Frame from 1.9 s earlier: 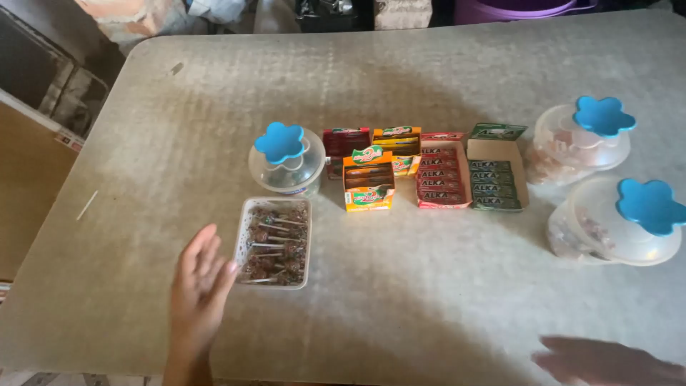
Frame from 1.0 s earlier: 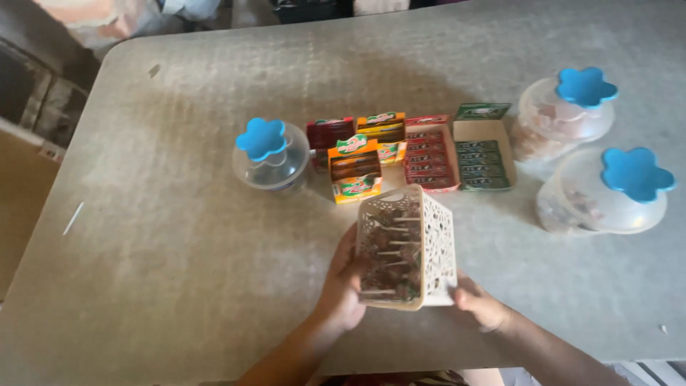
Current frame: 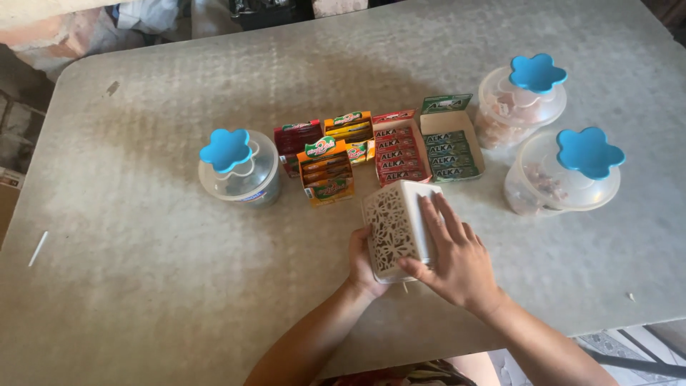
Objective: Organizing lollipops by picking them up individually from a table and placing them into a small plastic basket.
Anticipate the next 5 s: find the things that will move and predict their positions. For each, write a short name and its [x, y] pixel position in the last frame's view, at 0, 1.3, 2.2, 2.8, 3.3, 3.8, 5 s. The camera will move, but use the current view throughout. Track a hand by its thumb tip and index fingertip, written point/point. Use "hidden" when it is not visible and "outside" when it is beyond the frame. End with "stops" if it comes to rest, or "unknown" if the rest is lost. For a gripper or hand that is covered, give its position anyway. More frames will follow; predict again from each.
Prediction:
white perforated plastic basket: [404, 231] [431, 206] [476, 208] [307, 219] [349, 242] [383, 241] [341, 229]
green wrapped lollipop: hidden hidden hidden hidden hidden [449, 191] [342, 211]
left hand: [365, 226]/[395, 211] [387, 319]/[381, 262] [386, 286]/[362, 230] [261, 240]/[290, 210] [307, 251]/[314, 211] [339, 242]/[341, 197] [293, 237]/[323, 213]
right hand: [397, 263]/[425, 198] [465, 223]/[463, 186] [568, 226]/[505, 190] [430, 215]/[427, 199] [425, 225]/[423, 216] [444, 208]/[439, 195] [422, 240]/[417, 234]

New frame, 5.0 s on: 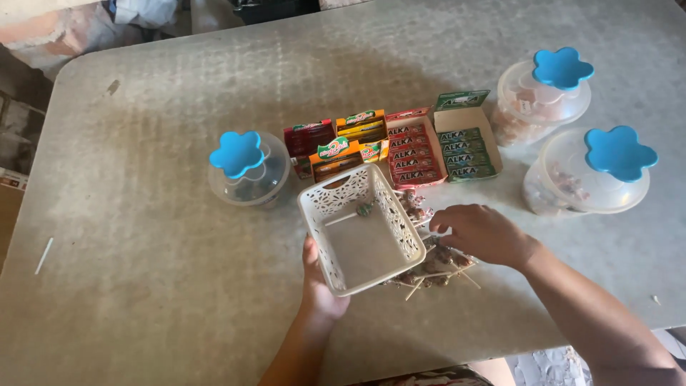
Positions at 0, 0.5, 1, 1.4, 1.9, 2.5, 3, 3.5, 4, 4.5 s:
white perforated plastic basket: [360, 229] [363, 231] [374, 232] [374, 240] [379, 244] [361, 227] [365, 228] [367, 233] [370, 241] [362, 232]
red wrapped lollipop: hidden hidden [423, 190] [347, 235] [347, 230] [333, 223] stops
red wrapped lollipop: hidden hidden hidden hidden hidden hidden hidden [408, 227] [356, 220] [361, 217]
left hand: [311, 239]/[341, 214] [309, 236]/[321, 214] [326, 236]/[323, 205] [329, 231]/[325, 200] [331, 237]/[324, 203] [311, 239]/[308, 212] [314, 237]/[307, 207] [319, 246]/[322, 207] [323, 249]/[328, 202] [306, 244]/[312, 219]
right hand: [441, 239]/[435, 233] [431, 229]/[424, 230] [440, 183]/[429, 185] [373, 217]/[378, 230] [376, 217]/[368, 221] [409, 295]/[405, 265] [422, 277]/[416, 267] [430, 244]/[415, 232] [388, 224]/[370, 226] [366, 208]/[367, 203]

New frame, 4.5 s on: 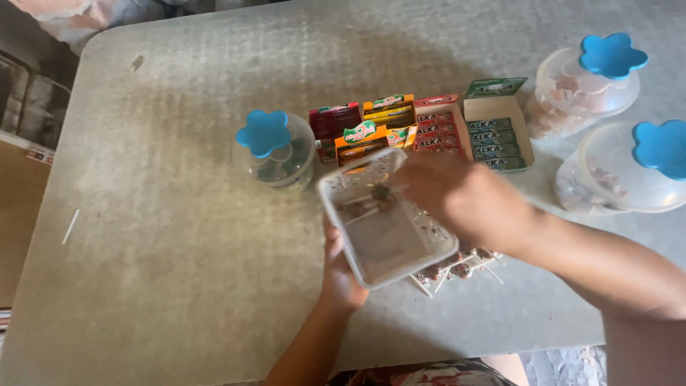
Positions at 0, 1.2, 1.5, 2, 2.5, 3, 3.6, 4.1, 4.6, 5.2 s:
white perforated plastic basket: [387, 219] [383, 215] [384, 221] [389, 220] [388, 220] [366, 209] [381, 213] [378, 216] [378, 216] [368, 206]
green wrapped lollipop: [379, 192] [373, 190] hidden hidden hidden [362, 184] [371, 190] hidden hidden [361, 184]
red wrapped lollipop: [355, 210] [351, 208] [356, 211] [350, 208] [346, 206] [341, 204] [350, 208] [351, 209] [346, 206] [341, 203]
red wrapped lollipop: [386, 204] [380, 202] hidden hidden hidden [371, 194] [378, 201] hidden hidden [368, 195]
red wrapped lollipop: hidden [517, 191] [375, 196] [360, 228] [358, 222] [351, 216] [360, 219] [359, 222] [357, 223] [349, 215]
green wrapped lollipop: hidden hidden hidden hidden hidden hidden [519, 214] [377, 190] [378, 198] [379, 208]
left hand: [330, 228]/[335, 203] [338, 230]/[338, 201] [340, 218]/[331, 185] [341, 219]/[338, 190] [340, 218]/[341, 190] [320, 225]/[328, 195] [335, 227]/[336, 190] [337, 213]/[329, 181] [337, 214]/[330, 184] [317, 213]/[316, 185]
right hand: [398, 193]/[399, 189] [490, 211]/[497, 170] [404, 230]/[385, 221] [379, 226]/[359, 207] [376, 234]/[367, 199] [425, 235]/[429, 216] [503, 211]/[486, 201] [394, 222]/[388, 224] [399, 219]/[387, 216] [444, 236]/[446, 219]

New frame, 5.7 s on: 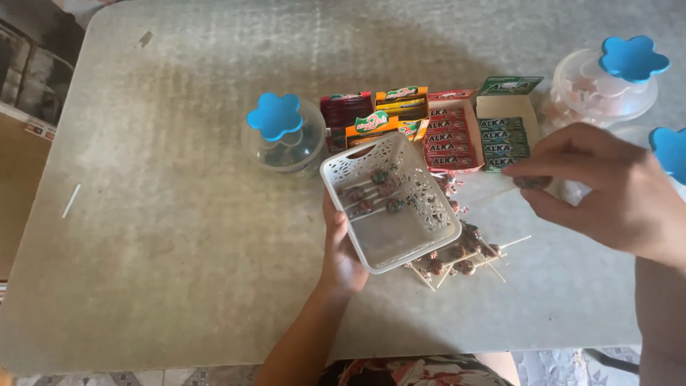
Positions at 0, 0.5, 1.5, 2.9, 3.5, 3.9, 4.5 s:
white perforated plastic basket: [390, 202] [386, 202] [384, 198] [388, 205] [369, 192] [372, 194] [388, 205]
green wrapped lollipop: [378, 177] [377, 177] [375, 176] [383, 180] [361, 170] [364, 171] [379, 179]
red wrapped lollipop: [356, 194] [355, 194] [353, 193] [359, 196] [341, 189] [343, 190] [357, 196]
red wrapped lollipop: [386, 189] [385, 189] [383, 188] hidden [368, 182] [371, 182] [384, 192]
red wrapped lollipop: [366, 206] [364, 206] [362, 205] [367, 209] [350, 200] [353, 202] [365, 209]
green wrapped lollipop: [392, 205] [392, 204] [391, 202] hidden [377, 197] [381, 197] [393, 208]
dark wrapped lollipop: [525, 182] [373, 226] [367, 222] [369, 225] [356, 215] [359, 217] [369, 225]
red wrapped lollipop: hidden hidden hidden [401, 223] [386, 209] [389, 211] hidden
left hand: [343, 214]/[339, 169] [341, 200]/[342, 176] [335, 205]/[328, 175] [344, 207]/[334, 175] [321, 201]/[312, 174] [324, 201]/[316, 172] [349, 218]/[343, 171]
right hand: [528, 189]/[513, 171] [375, 228]/[350, 224] [441, 209]/[446, 212] [411, 224]/[392, 211] [443, 234]/[437, 225] [451, 221]/[445, 218] [434, 226]/[424, 233]

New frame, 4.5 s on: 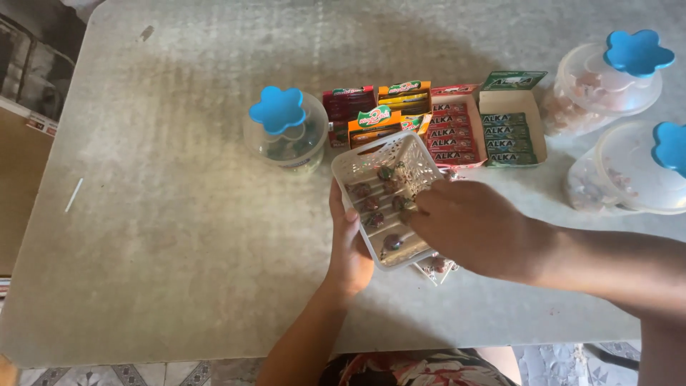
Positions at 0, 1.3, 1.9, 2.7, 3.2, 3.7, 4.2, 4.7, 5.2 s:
white perforated plastic basket: [393, 199] [388, 196] [392, 196] [399, 201] [379, 190] [392, 196] [412, 211] [395, 200] [391, 196]
green wrapped lollipop: [385, 174] [379, 170] [381, 173] [385, 173] [370, 167] [382, 169] hidden hidden hidden
red wrapped lollipop: [362, 191] [357, 186] [359, 190] [362, 188] [349, 183] [359, 186] hidden hidden hidden
red wrapped lollipop: [390, 187] [385, 181] [388, 185] [391, 185] [377, 178] [389, 181] hidden hidden hidden
red wrapped lollipop: [371, 204] [365, 198] [367, 202] [371, 202] [359, 195] [367, 199] stops
green wrapped lollipop: [399, 203] [393, 198] [396, 202] [399, 203] [387, 194] [396, 198] [399, 202] [401, 205] [397, 201]
dark wrapped lollipop: [393, 242] [379, 234] [380, 238] [383, 240] [374, 230] [381, 233] [394, 247] [384, 239] [383, 237]
red wrapped lollipop: hidden hidden [498, 161] [412, 237] [403, 226] [410, 232] [426, 249] [415, 238] [412, 235]
green wrapped lollipop: hidden hidden hidden hidden hidden [457, 137] [368, 185] [360, 183] [355, 181]
left hand: [355, 212]/[348, 166] [346, 208]/[339, 167] [346, 207]/[345, 167] [350, 204]/[336, 166] [334, 198]/[321, 168] [348, 206]/[345, 165] [364, 205]/[356, 172] [346, 206]/[343, 178] [343, 200]/[338, 170]
right hand: [439, 222]/[429, 229] [443, 249]/[435, 252] [505, 172]/[500, 156] [471, 197]/[454, 192] [436, 205]/[436, 195] [474, 149]/[475, 138] [390, 175]/[390, 185] [408, 159]/[406, 154] [454, 207]/[451, 191]

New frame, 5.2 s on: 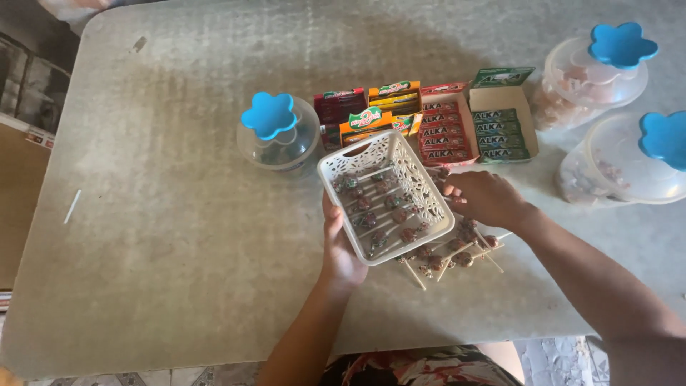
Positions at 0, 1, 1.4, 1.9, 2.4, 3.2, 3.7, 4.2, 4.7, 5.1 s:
white perforated plastic basket: [385, 197] [401, 209] [370, 193] [378, 193] [387, 198] [396, 204] [380, 196] [382, 195] [390, 201] [392, 203]
red wrapped lollipop: [400, 216] [409, 226] [388, 209] [392, 211] [398, 217] [406, 224] [395, 213] [397, 214] [403, 219] hidden
red wrapped lollipop: [407, 235] [417, 246] [399, 228] [401, 229] [407, 236] [415, 243] [403, 232] [406, 233] [412, 240] [414, 242]
red wrapped lollipop: [450, 197] [397, 181] [367, 172] [371, 172] [379, 175] [376, 173] [375, 172] [376, 173] [384, 179] hidden
dark wrapped lollipop: hidden hidden hidden hidden [480, 161] [359, 199] [349, 198] [354, 197] [361, 201] [365, 203]
dark wrapped lollipop: hidden hidden hidden hidden hidden hidden hidden hidden [398, 198] [379, 207]
left hand: [337, 203]/[332, 173] [355, 203]/[343, 174] [321, 207]/[316, 181] [330, 198]/[321, 170] [341, 210]/[340, 168] [346, 199]/[340, 172] [330, 206]/[324, 177] [334, 199]/[326, 170] [347, 212]/[345, 172] [350, 199]/[339, 173]
right hand: [449, 205]/[446, 190] [393, 183]/[388, 181] [445, 165]/[442, 156] [421, 214]/[419, 191] [485, 177]/[488, 145] [369, 202]/[341, 178] [450, 160]/[447, 146] [440, 202]/[437, 192] [428, 195]/[414, 199] [405, 203]/[401, 199]

